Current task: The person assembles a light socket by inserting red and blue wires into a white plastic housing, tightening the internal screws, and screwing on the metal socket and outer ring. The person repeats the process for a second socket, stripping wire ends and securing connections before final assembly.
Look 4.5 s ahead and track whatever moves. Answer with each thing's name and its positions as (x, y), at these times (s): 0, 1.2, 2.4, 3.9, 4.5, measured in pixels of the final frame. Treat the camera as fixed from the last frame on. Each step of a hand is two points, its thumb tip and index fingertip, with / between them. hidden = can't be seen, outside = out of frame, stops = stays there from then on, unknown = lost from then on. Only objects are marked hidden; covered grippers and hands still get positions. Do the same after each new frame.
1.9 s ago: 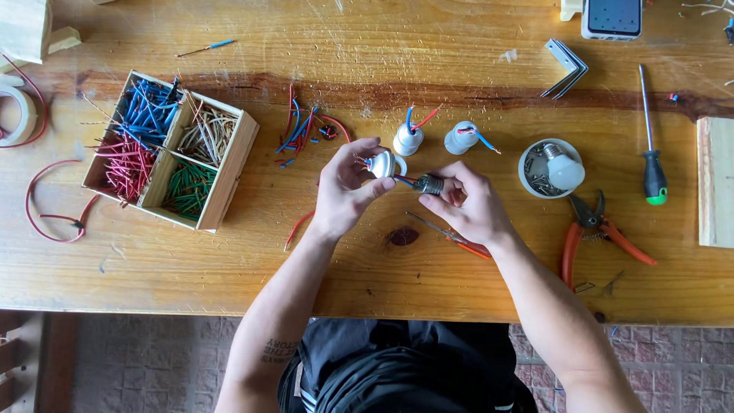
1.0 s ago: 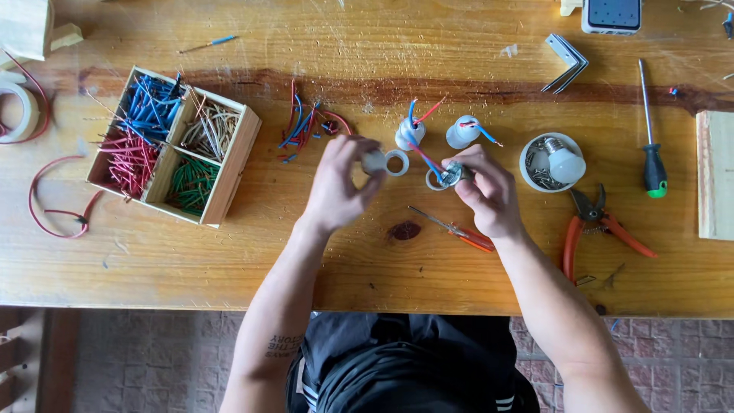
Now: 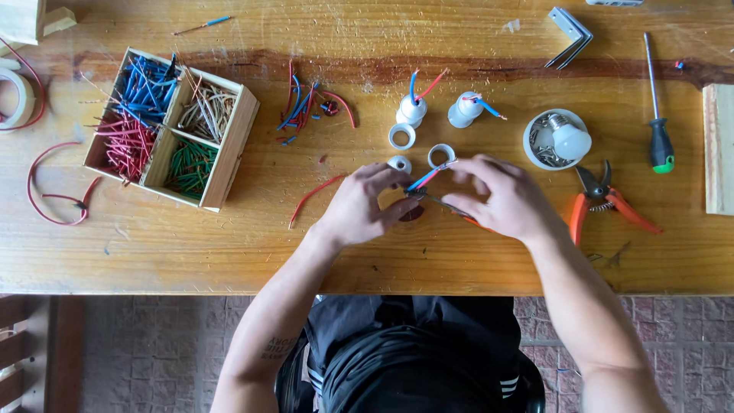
threaded metal socket core: (412, 190) hidden hidden (415, 205) (413, 204)
short red wire: (431, 177) (427, 208) (431, 211) (473, 226) (338, 202)
short blue wire: (429, 174) (430, 201) (434, 203) (432, 189) (434, 192)
small red-handled screwdriver: (463, 215) (476, 213) (453, 212) (475, 191) (475, 191)
left hand: (417, 204)/(416, 181) (417, 211)/(416, 201) (417, 211)/(416, 203) (419, 216)/(413, 195) (323, 218)/(327, 217)
right hand: (445, 203)/(447, 162) (476, 214)/(474, 211) (457, 216)/(456, 211) (477, 226)/(476, 223) (439, 234)/(436, 230)

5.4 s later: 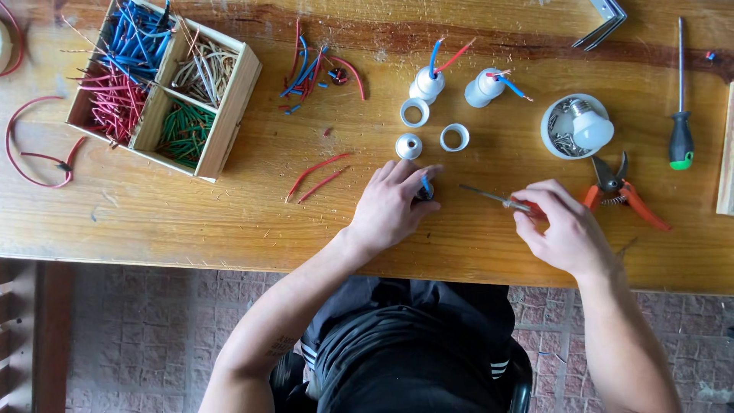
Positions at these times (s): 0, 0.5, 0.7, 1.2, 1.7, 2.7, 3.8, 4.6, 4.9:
threaded metal socket core: (423, 193) (426, 197) (427, 196) hidden hidden hidden (422, 192) (429, 196) (390, 110)
short blue wire: (427, 185) (423, 195) (424, 195) (424, 198) (422, 199) (418, 200) (316, 143) (275, 157) (275, 157)
small red-handled screwdriver: (509, 203) (489, 209) (490, 208) (486, 207) (489, 202) (494, 178) (528, 169) stops
left hand: (435, 208)/(438, 167) (428, 201)/(429, 189) (430, 201)/(429, 190) (431, 202)/(430, 190) (433, 201)/(433, 191) (431, 201)/(431, 188) (310, 169)/(312, 167) (427, 207)/(428, 182) (401, 128)/(402, 99)
right hand: (518, 212)/(516, 195) (495, 214)/(490, 203) (496, 214)/(492, 203) (497, 202)/(495, 215) (489, 211)/(489, 192) (459, 197)/(458, 176) (442, 182)/(447, 153) (429, 154)/(424, 135) (429, 151)/(433, 135)

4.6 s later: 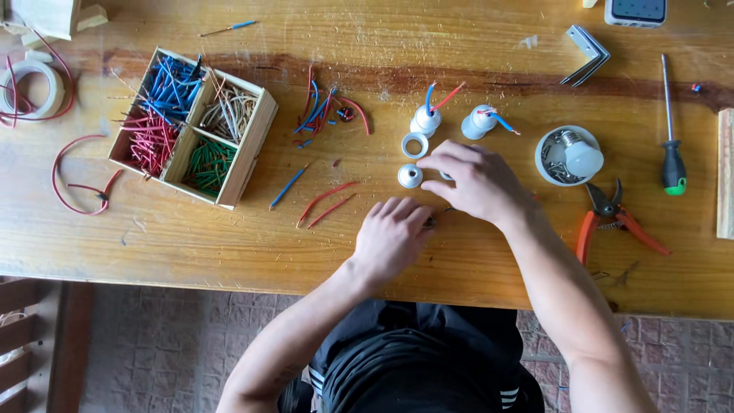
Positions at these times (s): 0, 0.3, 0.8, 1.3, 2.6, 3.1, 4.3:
white plastic socket cap: (409, 176) (409, 176) (426, 180) (435, 167) (439, 166) (441, 169) (434, 167)
threaded metal socket core: (429, 221) (388, 146) (399, 139) (410, 157) (426, 159) (428, 164) (438, 165)
left hand: (428, 231)/(428, 208) (400, 160)/(400, 135) (402, 152)/(398, 131) (423, 172)/(422, 147) (431, 176)/(433, 151) (431, 184)/(434, 160) (441, 181)/(441, 141)
right hand: (427, 183)/(422, 165) (428, 180)/(432, 165) (420, 196)/(422, 173) (433, 183)/(438, 155) (441, 175)/(432, 146) (441, 176)/(434, 147) (447, 167)/(432, 146)

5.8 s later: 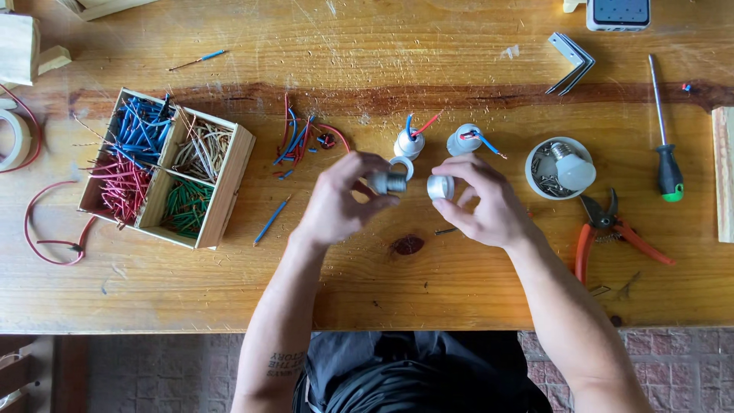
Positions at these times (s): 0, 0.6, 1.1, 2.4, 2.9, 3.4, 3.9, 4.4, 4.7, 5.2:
white plastic socket cap: (377, 181) (362, 169) (374, 180) (369, 177) (362, 173) (364, 174) (367, 176) (355, 167) (355, 168) (385, 190)
threaded metal socket core: (396, 182) (382, 168) (393, 179) (389, 175) (381, 171) (383, 172) (386, 174) (374, 164) (375, 164) (405, 188)
white plastic ring: (401, 168) (401, 168) (401, 168) (401, 168) (427, 190) (432, 184) (444, 184) (404, 201) (397, 195) hidden
left hand: (400, 207)/(394, 171) (382, 185)/(374, 148) (398, 200)/(391, 162) (388, 193)/(382, 162) (381, 189)/(377, 160) (383, 189)/(379, 161) (385, 193)/(380, 163) (372, 184)/(364, 154) (374, 184)/(364, 155) (407, 213)/(400, 173)
right hand: (434, 205)/(433, 172) (410, 207)/(405, 190) (424, 210)/(426, 172) (405, 204)/(397, 184) (445, 196)/(440, 169) (438, 200)/(432, 164) (461, 181)/(439, 172) (407, 215)/(404, 189) (424, 202)/(419, 167) (436, 209)/(439, 181)

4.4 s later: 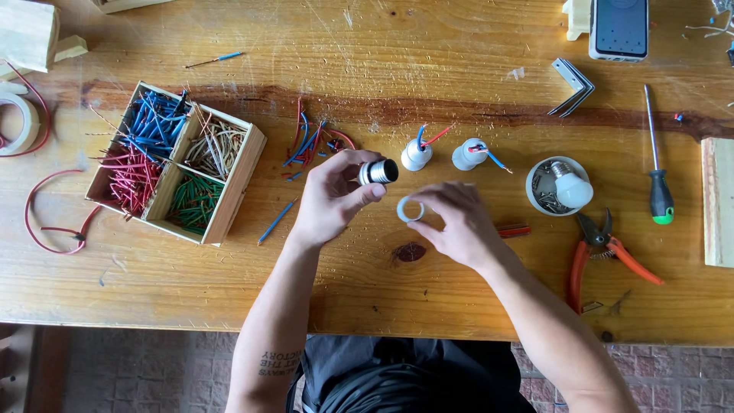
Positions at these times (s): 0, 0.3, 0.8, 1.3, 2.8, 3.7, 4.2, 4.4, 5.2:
white plastic socket cap: (366, 173) (365, 173) (395, 197) (401, 198) (417, 201) stops
threaded metal socket core: (384, 171) (385, 171) (414, 196) (420, 198) hidden hidden hidden hidden hidden
white plastic socket sleeve: hidden (445, 205) (441, 201) (438, 198) stops
left hand: (382, 190)/(374, 161) (383, 190)/(374, 161) (414, 220)/(410, 181) (421, 221)/(416, 181) (423, 221)/(425, 185) (421, 215)/(424, 182) (421, 217)/(425, 184) (419, 214)/(421, 182) (421, 217)/(425, 186)
right hand: (412, 223)/(411, 197) (429, 211)/(427, 177) (442, 217)/(446, 191) (438, 213)/(440, 184) (434, 217)/(435, 191) (439, 210)/(439, 177) (441, 205)/(435, 181) (434, 210)/(436, 179) (434, 210)/(436, 180)

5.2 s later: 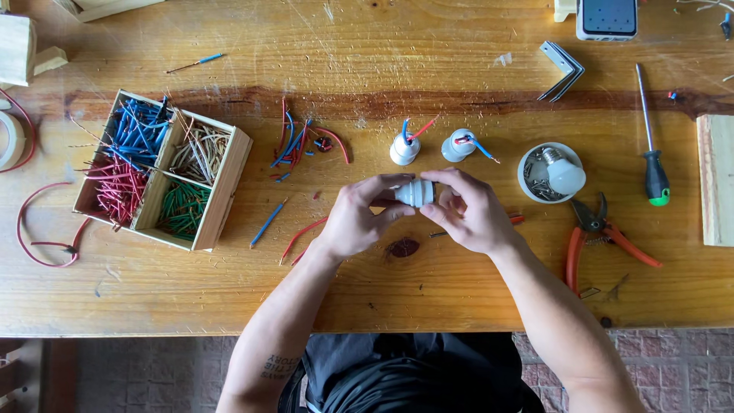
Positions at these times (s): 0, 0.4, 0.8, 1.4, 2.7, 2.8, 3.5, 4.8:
right hand: (424, 205)/(425, 174) (439, 185)/(441, 214) (434, 191)/(429, 198) (429, 203)/(427, 182) (431, 205)/(424, 176) (433, 206)/(427, 172) (431, 204)/(430, 183) (437, 202)/(438, 176)

